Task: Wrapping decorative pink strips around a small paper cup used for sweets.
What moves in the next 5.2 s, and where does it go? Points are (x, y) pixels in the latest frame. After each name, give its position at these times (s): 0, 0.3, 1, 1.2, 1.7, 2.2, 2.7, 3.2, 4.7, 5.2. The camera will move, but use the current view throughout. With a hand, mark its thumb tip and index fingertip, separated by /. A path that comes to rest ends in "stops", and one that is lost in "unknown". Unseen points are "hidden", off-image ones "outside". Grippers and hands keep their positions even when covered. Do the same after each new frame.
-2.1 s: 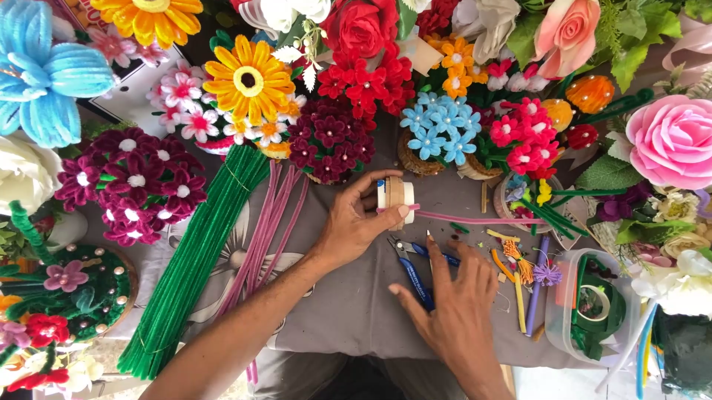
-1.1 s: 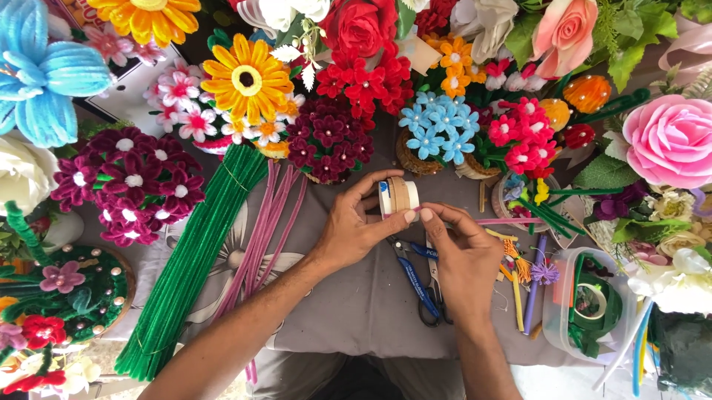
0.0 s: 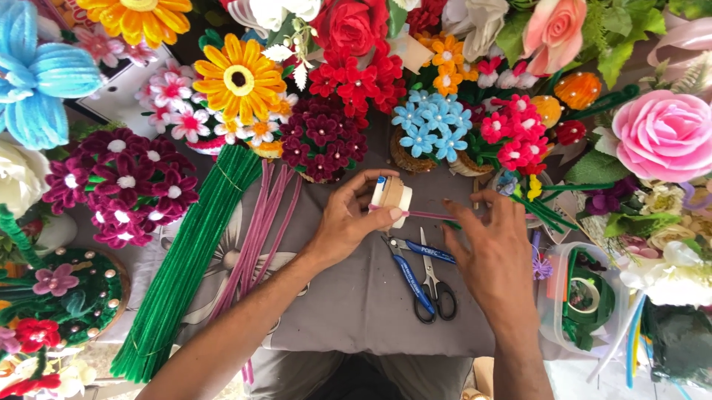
small white paper cup with brown band and short pink strips: (390, 198) (391, 201) (388, 196) (391, 198) (390, 203) (382, 199) (382, 199) (382, 202) (382, 211) (381, 213)
long pink pipe cleaner: (447, 218) (442, 217) (449, 205) (484, 189) (492, 191) (406, 222) (403, 222) (399, 226) (397, 286) (395, 286)
left hand: (399, 214)/(394, 175) (399, 214)/(399, 176) (392, 202)/(393, 173) (398, 212)/(399, 182) (400, 213)/(404, 187) (390, 204)/(398, 180) (395, 208)/(398, 184) (395, 209)/(399, 188) (396, 219)/(405, 202) (398, 224)/(405, 208)
right hand: (451, 223)/(451, 203) (453, 215)/(456, 206) (456, 213)/(451, 209) (486, 195)/(494, 189) (486, 205)/(516, 200) (403, 229)/(400, 230) (399, 230)/(396, 240) (394, 231)/(389, 246) (404, 221)/(396, 206) (399, 220)/(390, 208)

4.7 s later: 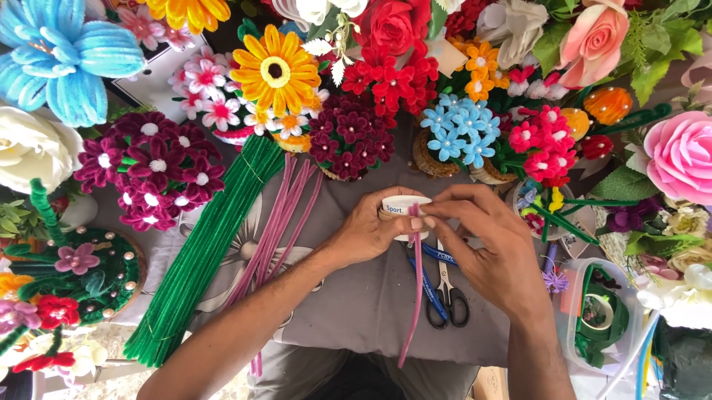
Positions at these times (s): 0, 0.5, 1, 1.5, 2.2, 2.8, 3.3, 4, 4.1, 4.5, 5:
long pink pipe cleaner: (418, 289) (413, 288) (413, 292) (411, 290) (413, 228) (428, 230) (436, 235) (463, 222) (469, 228) (463, 213) (460, 215)
blue-handled wire cutters: (425, 267) (425, 267) (425, 267) (425, 267) (425, 267) (425, 267) (425, 267) (425, 267) (425, 267) (458, 268) (441, 260)
left hand: (420, 221)/(428, 205) (422, 226)/(428, 210) (422, 229)/(426, 212) (424, 230)/(425, 214) (406, 201)/(414, 188) (422, 215)/(428, 191) (422, 230)/(427, 195) (415, 214)/(414, 189) (414, 216)/(414, 189) (416, 211)/(419, 177) (417, 212)/(419, 188)
right hand: (432, 224)/(425, 209) (427, 222)/(419, 209) (425, 224)/(415, 212) (421, 221)/(413, 215) (418, 224)/(413, 232) (433, 228)/(429, 230) (437, 233)/(429, 239) (418, 295)/(454, 240) (417, 298)/(452, 246) (456, 291)/(459, 249) (452, 277)/(429, 269)

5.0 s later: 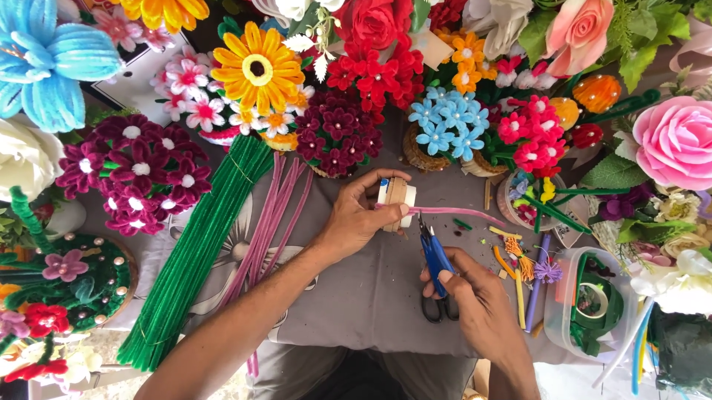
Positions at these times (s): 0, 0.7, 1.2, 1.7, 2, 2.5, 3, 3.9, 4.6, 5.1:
long pink pipe cleaner: (445, 210) (449, 210) (449, 213) (452, 212) (453, 215) (472, 225) (472, 225) (472, 225) (472, 225) (435, 225)
blue-handled wire cutters: (434, 256) (437, 255) (434, 255) (435, 256) (437, 257) (447, 277) (419, 264) stops
left hand: (408, 208)/(410, 184) (411, 212)/(412, 186) (412, 213)/(412, 186) (413, 213)/(414, 187) (414, 215)/(415, 189) (411, 209)/(409, 182) (410, 208)/(409, 180) (414, 213)/(409, 179) (419, 224)/(414, 179) (417, 216)/(414, 176)
right hand: (445, 272)/(423, 265) (443, 263)/(428, 272) (441, 266)/(420, 267) (445, 265)/(425, 272) (444, 261)/(426, 283) (434, 288)/(443, 274) (408, 288)/(438, 242) (420, 216)/(431, 209) (422, 216)/(417, 220) (431, 232)/(428, 222)

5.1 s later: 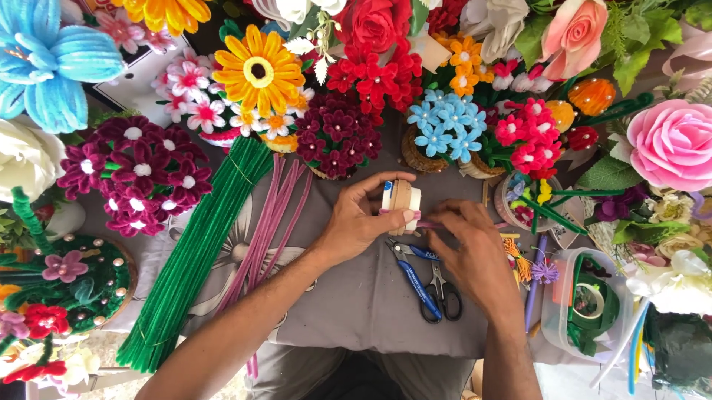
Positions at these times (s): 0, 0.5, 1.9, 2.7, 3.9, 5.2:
small white paper cup with brown band and short pink strips: (400, 203) (409, 208) (398, 196) (393, 195) (399, 224) (397, 199)
long pink pipe cleaner: (433, 224) (480, 187) (411, 214) (417, 229) (401, 286) (425, 266)
left hand: (415, 217)/(412, 177) (420, 216)/(419, 182) (411, 201)/(409, 170) (401, 192)/(409, 176) (418, 235)/(425, 214) (394, 192)/(403, 180)
right hand: (429, 233)/(426, 222) (467, 189)/(472, 183) (420, 221)/(420, 215) (448, 281)/(443, 262) (415, 230)/(409, 217) (405, 220)/(400, 224)

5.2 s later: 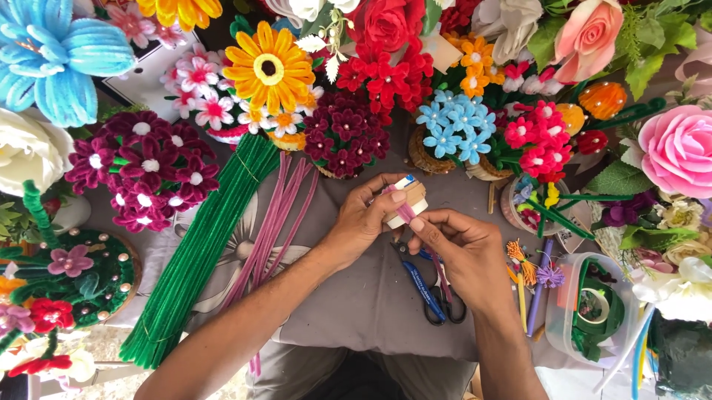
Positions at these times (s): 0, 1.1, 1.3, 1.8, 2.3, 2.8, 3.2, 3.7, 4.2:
long pink pipe cleaner: (438, 269) (460, 227) (454, 221) (456, 210) (453, 209) (453, 211) (454, 211) (462, 216) (455, 224)
blue-handled wire cutters: (417, 269) (417, 269) (417, 269) (458, 261) (442, 254) (441, 254) (443, 254) (446, 255) (447, 267)
left hand: (402, 193)/(410, 181) (416, 216)/(418, 193) (416, 213)/(417, 189) (414, 208)/(412, 183) (415, 210)/(414, 183) (415, 211)/(415, 184) (417, 211)/(416, 185) (421, 215)/(418, 188) (417, 210)/(412, 180)
right hand: (413, 221)/(408, 225) (422, 297)/(447, 251) (416, 302)/(445, 247) (456, 286)/(446, 253) (448, 268)/(431, 257) (447, 270)/(430, 261) (449, 269)/(431, 262) (446, 264)/(430, 275) (436, 291)/(457, 258)

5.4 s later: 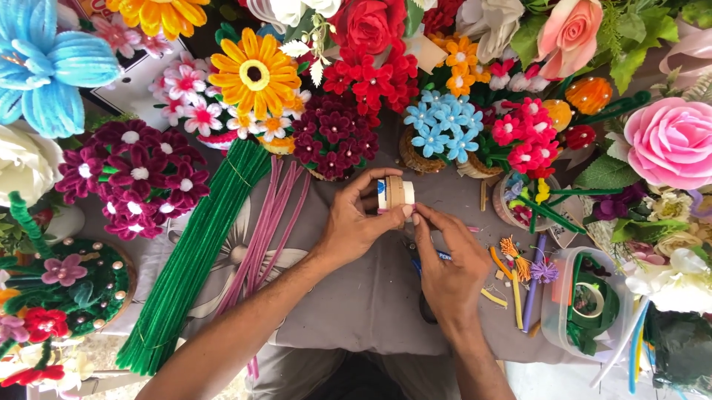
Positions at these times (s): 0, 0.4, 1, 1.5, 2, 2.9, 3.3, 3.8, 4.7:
small white paper cup with brown band and short pink strips: (395, 194) (401, 201) (396, 197) (403, 206) (402, 206) (395, 208) (396, 209) (396, 212) (393, 205)
long pink pipe cleaner: (473, 229) (453, 220) (427, 209) (436, 236) (432, 266) (416, 262) stops
left hand: (410, 211)/(402, 175) (415, 223)/(408, 178) (410, 214)/(402, 171) (417, 225)/(412, 177) (415, 224)/(414, 181) (413, 224)/(413, 190) (416, 230)/(415, 198) (411, 235)/(411, 204) (413, 218)/(411, 188)
right hand: (418, 217)/(416, 207) (421, 215)/(418, 214) (431, 216)/(424, 207) (425, 228)/(432, 216) (413, 236)/(419, 236) (405, 247)/(405, 239) (418, 223)/(416, 210) (417, 217)/(409, 211) (417, 221)/(423, 209)

